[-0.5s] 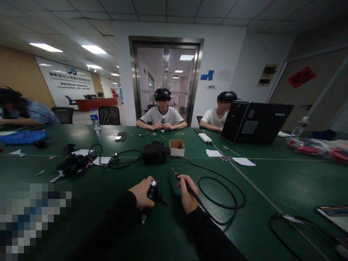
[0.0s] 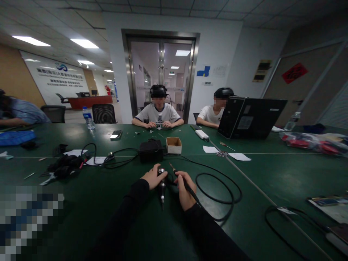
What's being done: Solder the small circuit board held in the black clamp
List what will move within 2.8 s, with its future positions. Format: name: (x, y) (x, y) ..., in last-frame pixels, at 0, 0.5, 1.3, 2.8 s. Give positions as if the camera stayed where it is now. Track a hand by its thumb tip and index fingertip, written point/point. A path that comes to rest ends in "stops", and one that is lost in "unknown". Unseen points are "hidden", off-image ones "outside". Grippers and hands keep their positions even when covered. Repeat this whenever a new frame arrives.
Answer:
soldering iron: (184, 183) (183, 182) (177, 187) (178, 186)
left hand: (166, 173)/(160, 166) (158, 164)/(162, 167) (160, 167)/(160, 163) (159, 168)/(160, 163)
right hand: (179, 175)/(176, 175) (178, 176)/(174, 175) (170, 181)/(166, 180) (172, 180)/(168, 180)

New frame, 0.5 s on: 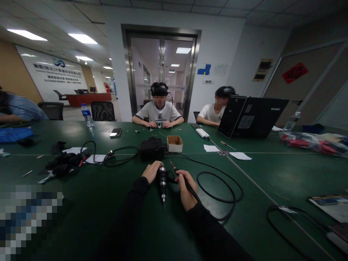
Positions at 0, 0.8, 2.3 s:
soldering iron: (184, 181) (178, 186) (180, 185)
right hand: (179, 175)/(175, 174) (171, 180)/(167, 179) (174, 179)/(169, 178)

